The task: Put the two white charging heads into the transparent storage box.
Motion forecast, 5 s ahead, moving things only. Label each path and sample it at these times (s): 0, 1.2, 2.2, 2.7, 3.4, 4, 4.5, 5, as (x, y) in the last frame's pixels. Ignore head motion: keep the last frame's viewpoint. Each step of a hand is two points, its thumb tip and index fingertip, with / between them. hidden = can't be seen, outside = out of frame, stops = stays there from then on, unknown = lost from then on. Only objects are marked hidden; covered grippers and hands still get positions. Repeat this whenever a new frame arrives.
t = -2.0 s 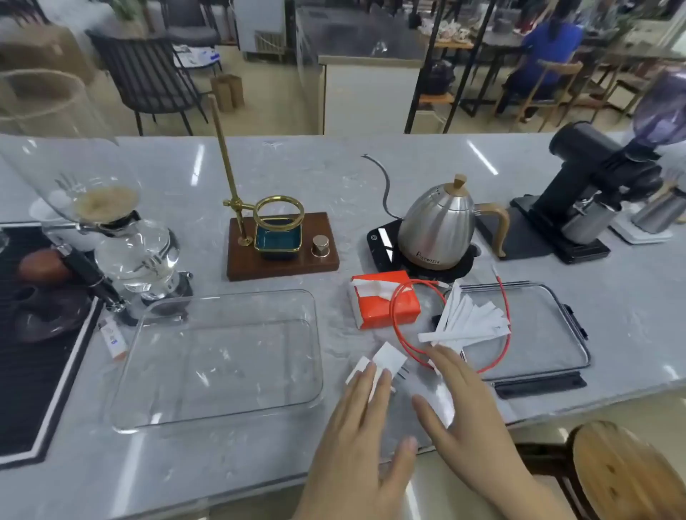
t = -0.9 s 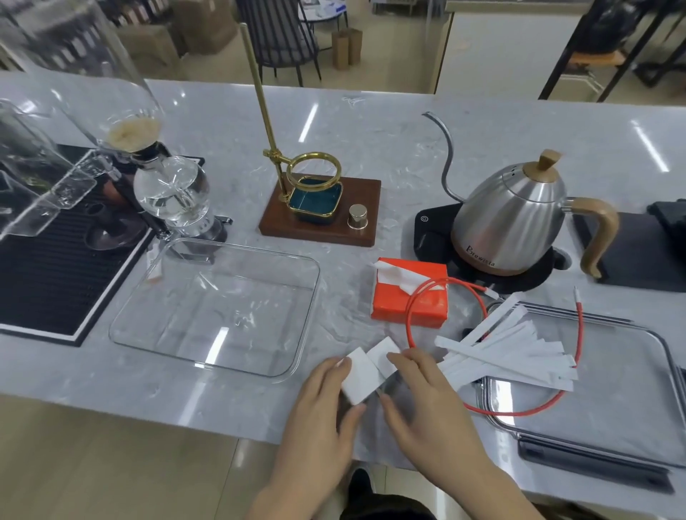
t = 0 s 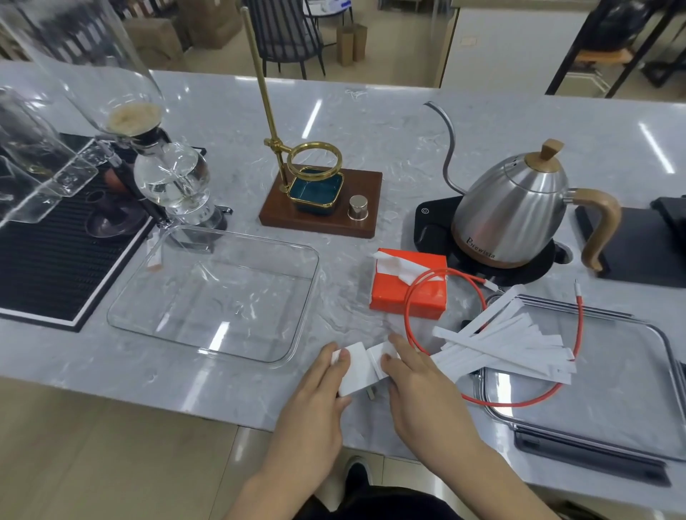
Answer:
larger white charging head: (355, 369) (366, 389) (369, 362) (353, 340) (211, 279) (199, 277) (235, 302) (259, 321)
smaller white charging head: (383, 358) (403, 369) (442, 344) (434, 333) (343, 313) (314, 306) (334, 293) (329, 287)
left hand: (343, 394)/(349, 348) (359, 412)/(374, 373) (340, 343)/(362, 330) (349, 351)/(351, 314) (206, 295)/(230, 270) (208, 298)/(221, 274) (241, 318)/(254, 296) (266, 340)/(279, 323)
right hand: (400, 408)/(385, 382) (411, 403)/(397, 373) (478, 320)/(435, 338) (472, 308)/(423, 322) (359, 295)/(330, 302) (324, 288)/(302, 296) (346, 274)/(325, 279) (336, 253)/(330, 276)

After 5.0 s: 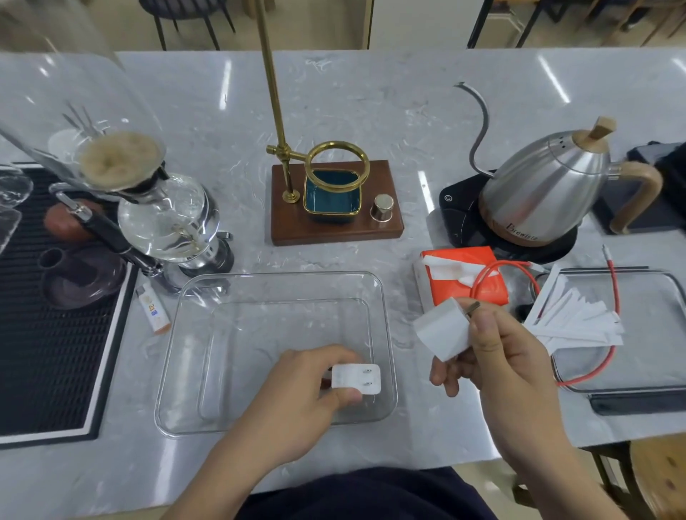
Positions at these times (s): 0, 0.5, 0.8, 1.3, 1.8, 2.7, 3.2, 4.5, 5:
larger white charging head: (356, 378) (359, 392) (360, 394) (358, 400) stops
smaller white charging head: (443, 329) (446, 330) (444, 330) (435, 329) (419, 329) (365, 328) (357, 338) (357, 373) (358, 372)
left hand: (360, 392)/(370, 372) (365, 410)/(364, 389) (355, 392)/(370, 384) (349, 395)/(369, 388) (349, 384)/(358, 366) (356, 339)/(364, 307) (353, 351)/(358, 329) (346, 367)/(353, 364) (348, 368)/(353, 362)
right hand: (484, 307)/(442, 317) (494, 309)/(446, 316) (477, 309)/(443, 318) (468, 315)/(433, 316) (444, 310)/(418, 314) (374, 327)/(351, 311) (364, 338)/(362, 334) (360, 369)/(356, 375) (361, 372)/(354, 369)

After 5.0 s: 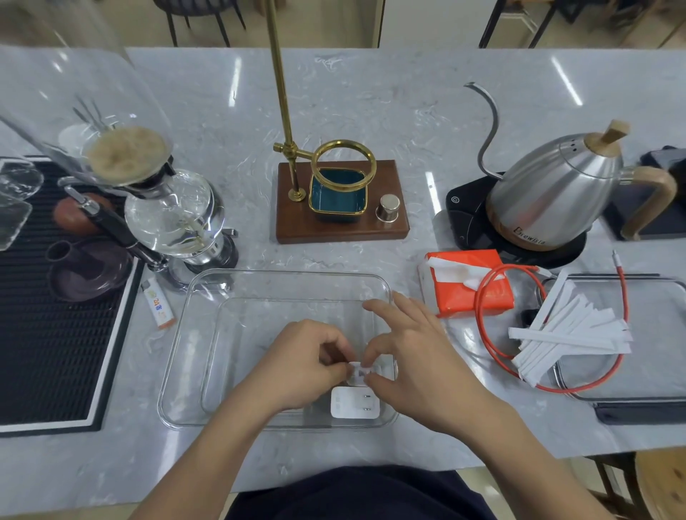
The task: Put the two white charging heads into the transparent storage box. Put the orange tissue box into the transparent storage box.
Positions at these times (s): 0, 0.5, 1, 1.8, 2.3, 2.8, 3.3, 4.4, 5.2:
orange tissue pack: (467, 282) (467, 282) (467, 282) (473, 276) (474, 281) (477, 274) (463, 242) (386, 268) (339, 300)
left hand: (349, 369)/(355, 362) (370, 349)/(367, 302) (421, 337)/(418, 285) (479, 297)/(468, 229) (471, 312)/(474, 249) (469, 308)/(476, 238) (448, 281)/(461, 205) (370, 319)/(349, 214) (259, 317)/(282, 258)
right hand: (362, 372)/(355, 369) (393, 356)/(395, 283) (449, 342)/(455, 275) (472, 308)/(470, 244) (475, 310)/(471, 250) (478, 308)/(488, 233) (482, 305)/(514, 211) (392, 314)/(416, 211) (352, 350)/(380, 252)

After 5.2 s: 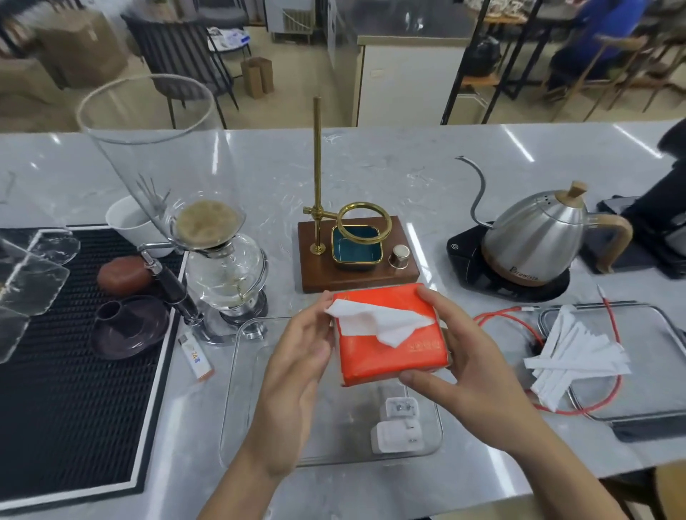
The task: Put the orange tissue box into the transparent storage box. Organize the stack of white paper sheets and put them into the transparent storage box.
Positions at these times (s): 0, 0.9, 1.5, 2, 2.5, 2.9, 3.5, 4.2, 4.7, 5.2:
orange tissue pack: (389, 333) (368, 345) (365, 351) (365, 352) (367, 363) (370, 366) (379, 366) stops
stack of white paper strips: (573, 356) (573, 356) (573, 356) (573, 356) (573, 356) (573, 356) (573, 356) (573, 356) (573, 356) (545, 355)
left hand: (336, 349)/(337, 301) (324, 355)/(327, 317) (335, 360)/(327, 326) (333, 365)/(330, 343) (335, 365)/(342, 347) (332, 362)/(339, 346) (354, 356)/(341, 313) (440, 375)/(423, 323) (550, 388)/(523, 341) (573, 392)/(545, 354)
right hand: (403, 379)/(417, 291) (380, 382)/(396, 301) (383, 393)/(394, 310) (398, 386)/(377, 321) (377, 401)/(381, 337) (372, 392)/(378, 374) (377, 387)/(404, 314) (465, 392)/(487, 328) (571, 397)/(575, 343) (593, 395)/(579, 343)

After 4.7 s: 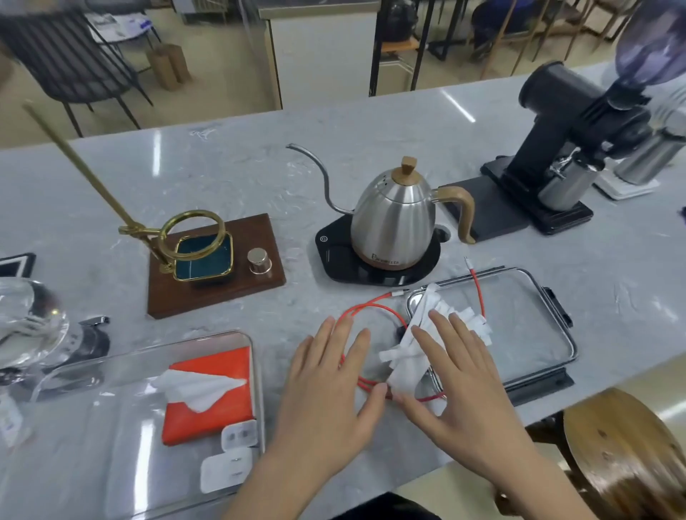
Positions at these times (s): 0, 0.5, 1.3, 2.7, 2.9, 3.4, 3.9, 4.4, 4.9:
stack of white paper strips: (431, 335) (422, 336) (423, 350) (422, 347) (488, 321) (473, 348) (478, 371) (472, 352) (479, 339)
left hand: (380, 387)/(363, 338) (419, 380)/(400, 342) (413, 368)/(411, 329) (424, 379)/(404, 343) (355, 362)/(379, 345) (399, 357)/(445, 351) (390, 353)/(426, 334) (400, 356)/(433, 337) (468, 394)/(440, 363)
right hand: (397, 393)/(412, 331) (442, 377)/(432, 324) (449, 361)/(417, 332) (429, 354)/(454, 370) (449, 323)/(485, 360) (466, 338)/(470, 348) (506, 325)/(519, 360) (480, 293)/(488, 341) (504, 282)/(496, 319)

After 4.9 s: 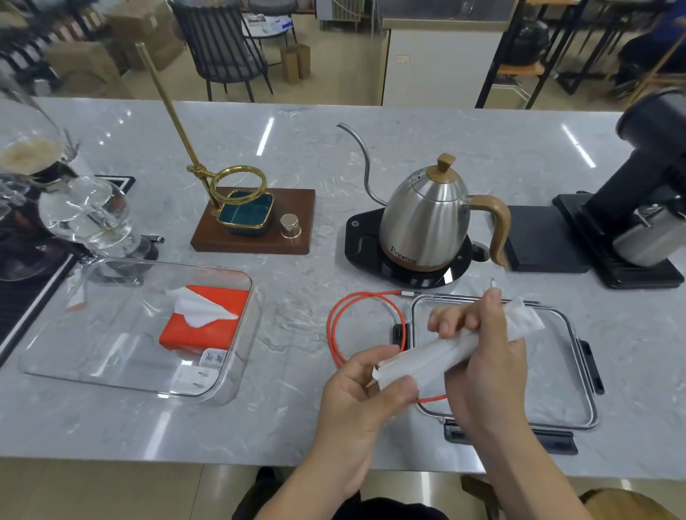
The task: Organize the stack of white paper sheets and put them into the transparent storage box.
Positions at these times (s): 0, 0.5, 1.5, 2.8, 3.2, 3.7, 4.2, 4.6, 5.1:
stack of white paper strips: (457, 347) (431, 349) (225, 324) (97, 329) (121, 330) (128, 345) (135, 369) (141, 374) (139, 374)
left hand: (417, 390)/(406, 356) (385, 375)/(378, 356) (160, 340)/(171, 327) (59, 346)/(93, 313) (112, 340)/(137, 337) (110, 347)/(110, 353) (113, 374)/(127, 368) (120, 378)/(128, 370) (124, 363)/(138, 355)
right hand: (492, 289)/(473, 326) (441, 308)/(431, 338) (242, 293)/(235, 307) (140, 322)/(143, 317) (141, 321)/(139, 317) (144, 338)/(136, 339) (154, 360)/(145, 364) (165, 362)/(151, 371) (182, 350)/(155, 357)

